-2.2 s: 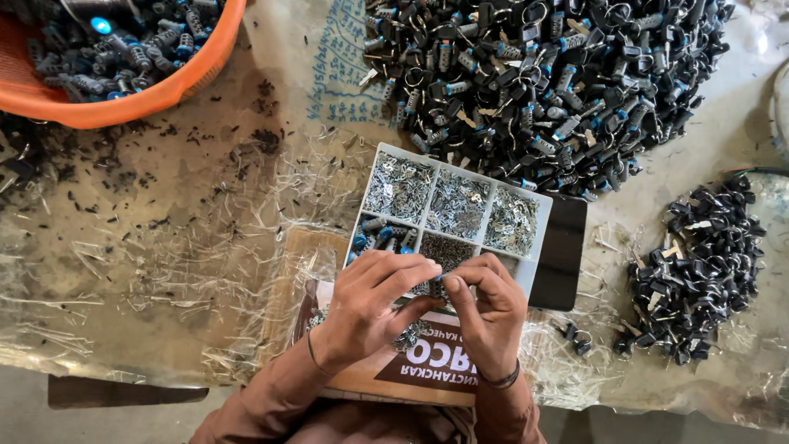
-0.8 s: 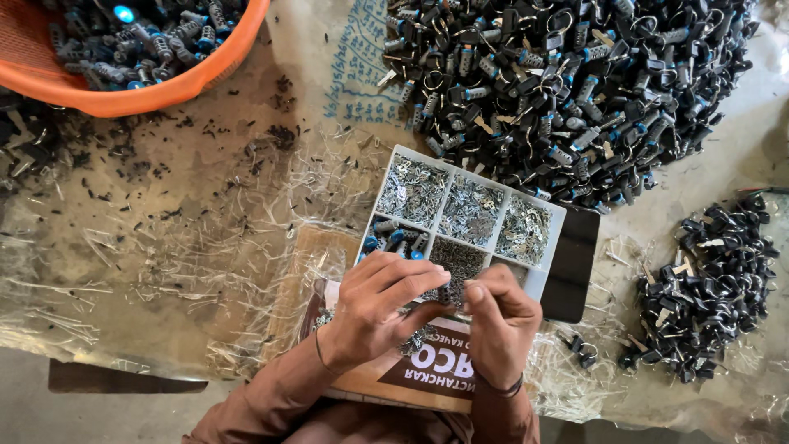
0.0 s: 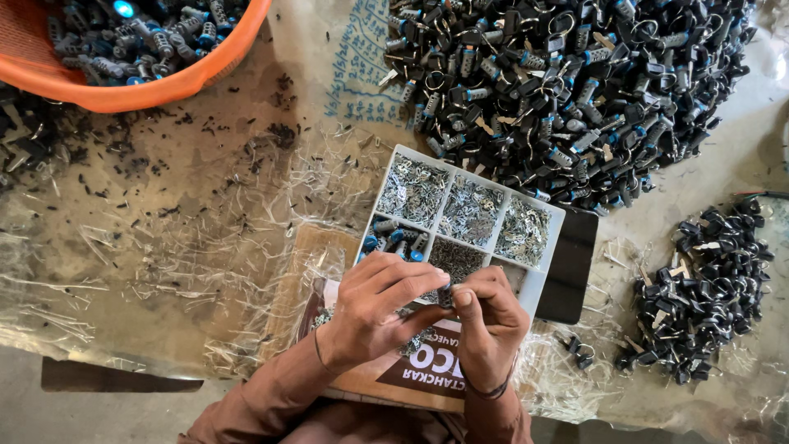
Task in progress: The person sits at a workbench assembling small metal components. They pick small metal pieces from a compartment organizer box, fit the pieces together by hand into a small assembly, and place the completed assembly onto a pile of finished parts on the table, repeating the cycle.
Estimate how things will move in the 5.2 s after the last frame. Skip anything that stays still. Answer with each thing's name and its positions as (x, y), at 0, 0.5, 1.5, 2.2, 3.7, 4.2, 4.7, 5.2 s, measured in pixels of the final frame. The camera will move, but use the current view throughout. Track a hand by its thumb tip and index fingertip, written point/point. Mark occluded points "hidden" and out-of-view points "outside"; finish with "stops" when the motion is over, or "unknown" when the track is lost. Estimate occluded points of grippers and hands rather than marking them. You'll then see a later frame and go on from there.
left hand: (447, 312)/(442, 276) (447, 317)/(442, 279) (446, 313)/(448, 288) (440, 298)/(442, 262) (441, 303)/(443, 269) (438, 303)/(447, 271) (441, 312)/(447, 275) (443, 310)/(453, 276)
right hand: (462, 291)/(456, 292) (459, 294)/(456, 292) (452, 307)/(458, 297) (472, 266)/(483, 262) (465, 287)/(460, 289) (454, 295)/(457, 288) (464, 295)/(461, 292) (455, 304)/(462, 296)

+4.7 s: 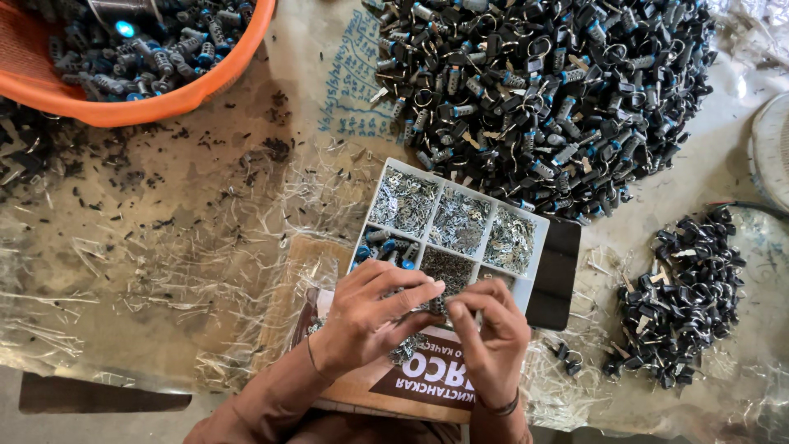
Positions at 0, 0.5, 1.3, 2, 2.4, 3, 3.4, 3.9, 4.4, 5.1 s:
grey lock cylinder with blue cap: (436, 303) (438, 306) (434, 295) (437, 299) (438, 303) (438, 305) (436, 308) (434, 306) (421, 306) (415, 281)
left hand: (433, 320)/(438, 283) (435, 318)/(444, 284) (435, 311)/(440, 274) (435, 313)/(439, 280) (439, 316)/(437, 282) (437, 320)/(437, 286) (439, 322)/(435, 287) (440, 323)/(435, 287) (426, 316)/(425, 288) (410, 294)/(413, 262)
right hand: (455, 304)/(451, 301) (446, 312)/(452, 305) (461, 280)/(468, 269) (446, 304)/(450, 293) (453, 298)/(448, 291) (453, 299)/(447, 296) (452, 297)/(449, 302) (465, 306)/(466, 297) (426, 308)/(429, 292) (441, 272)/(447, 265)

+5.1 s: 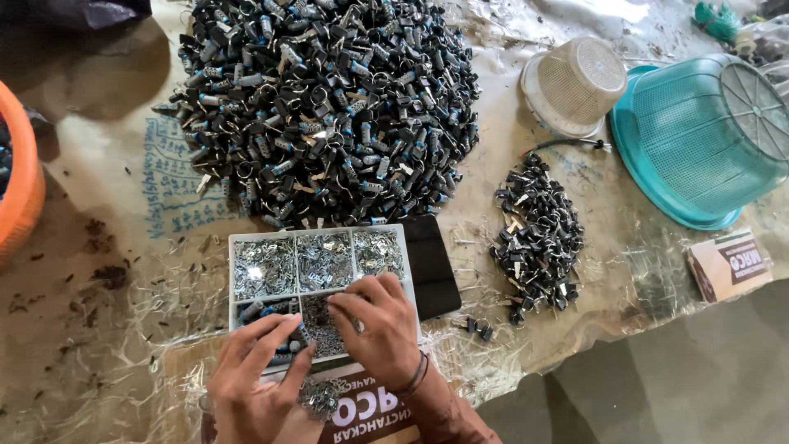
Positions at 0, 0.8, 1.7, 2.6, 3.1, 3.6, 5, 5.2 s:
grey lock cylinder with blue cap: (304, 333) (308, 335) (315, 349) (282, 440) outside outside outside outside
left hand: (307, 346)/(293, 317) (319, 344)/(299, 318) (315, 364)/(301, 338) outside/(267, 423) outside outside outside outside
right hand: (329, 311)/(332, 303) (336, 306)/(341, 297) (318, 352)/(323, 329) (394, 432)/(418, 384) outside/(416, 409) outside (392, 438)/(409, 388) outside/(404, 414)

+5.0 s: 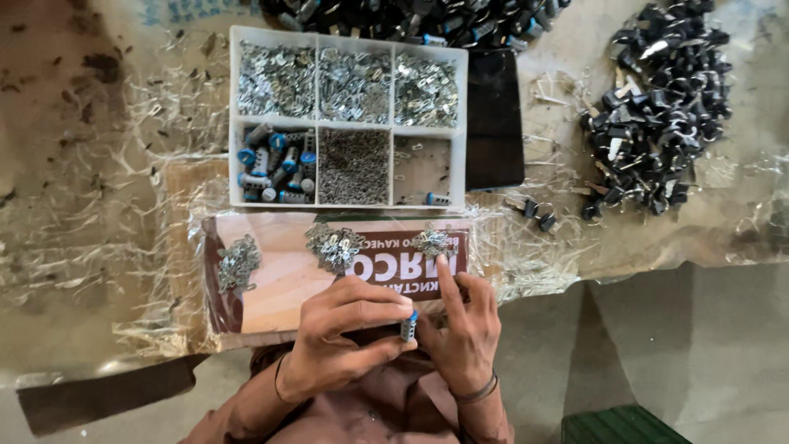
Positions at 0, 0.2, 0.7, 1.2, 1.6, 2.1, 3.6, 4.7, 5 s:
grey lock cylinder with blue cap: (408, 326) (411, 327) (418, 328) (411, 331) (408, 331) (367, 316) (249, 323) (376, 338) (375, 332)
left hand: (406, 345)/(405, 310) (408, 346)/(407, 311) (410, 349)/(416, 313) (401, 351)/(409, 313) (394, 347)/(405, 314) (368, 338)/(360, 301) (262, 337)/(227, 306) (370, 358)/(369, 320) (371, 350)/(368, 315)
right hand: (416, 308)/(443, 262) (415, 319)/(433, 287) (461, 310)/(464, 304) (424, 326)/(439, 329) (428, 327)/(437, 311) (421, 328)/(426, 322) (309, 327)/(301, 295) (395, 335)/(415, 335) (407, 337)/(406, 325)

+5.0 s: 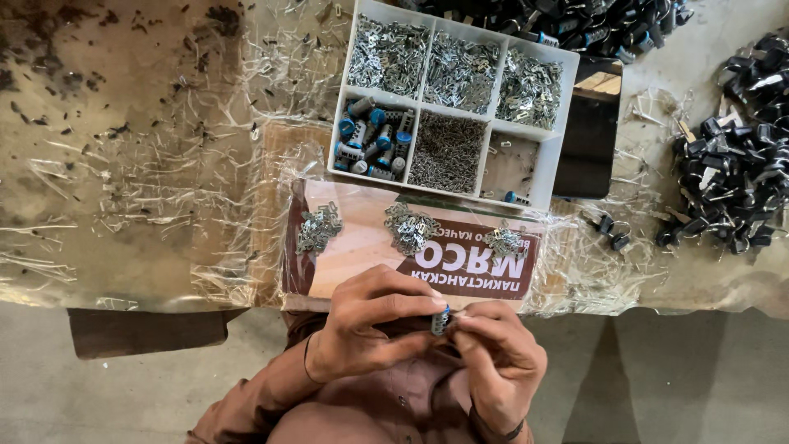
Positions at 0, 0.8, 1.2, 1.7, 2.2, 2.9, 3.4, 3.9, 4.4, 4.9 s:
grey lock cylinder with blue cap: (440, 321) (444, 325) (434, 327) (394, 299) (447, 338) (447, 325) (443, 331) (299, 271) (336, 266) (376, 288)
left hand: (430, 337)/(439, 303) (434, 330)/(445, 311) (423, 341)/(431, 312) (393, 316)/(389, 282) (436, 355)/(447, 317) (431, 340)/(443, 307) (431, 347)/(441, 314) (315, 289)/(287, 255) (345, 286)/(323, 248) (370, 309)/(367, 273)
right hand: (462, 332)/(464, 320) (454, 332)/(465, 324) (449, 317)/(458, 304) (432, 308)/(453, 275) (442, 358)/(449, 350) (458, 336)/(466, 331) (456, 321)/(460, 303) (341, 279)/(359, 228) (345, 296)/(356, 235) (420, 314)/(416, 311)

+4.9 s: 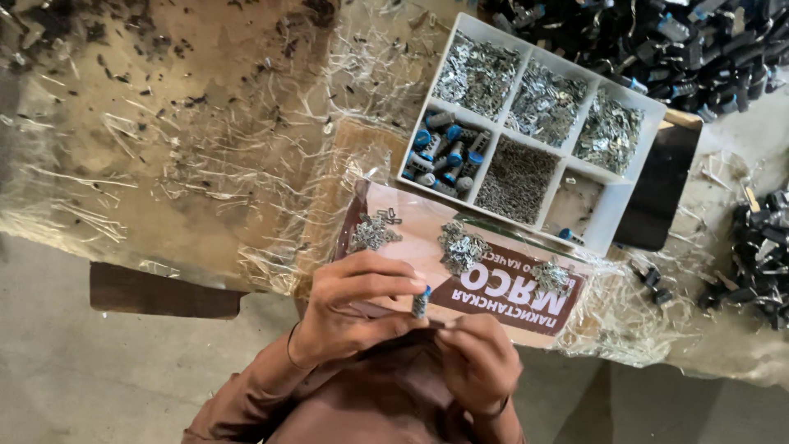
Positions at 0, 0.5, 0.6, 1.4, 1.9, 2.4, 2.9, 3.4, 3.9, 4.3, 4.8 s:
grey lock cylinder with blue cap: (420, 302) (450, 331) (452, 336) (414, 310) (388, 292) (459, 349) (479, 359) (482, 359) (487, 329) (502, 332) (501, 341)
pair of black-headed keys: (655, 285) (655, 285) (655, 285) (655, 285) (655, 285) (655, 285) (655, 285) (655, 285) (655, 285) (577, 362) (546, 356)
left hand: (409, 321)/(415, 286) (440, 348)/(448, 314) (440, 350)/(450, 316) (408, 332)/(407, 294) (391, 309)/(382, 272) (449, 364)/(463, 329) (464, 375)/(481, 337) (473, 373)/(496, 340) (476, 333)/(498, 318) (490, 335)/(514, 318) (492, 346)/(508, 327)
right hand: (449, 333)/(449, 330) (467, 338)/(479, 342) (464, 338)/(479, 342) (423, 306)/(435, 280) (423, 325)/(440, 291) (477, 359)/(491, 358) (478, 363)/(499, 362) (489, 360)/(502, 340) (635, 283)/(669, 275) (577, 358)/(586, 339) (547, 354)/(557, 345)

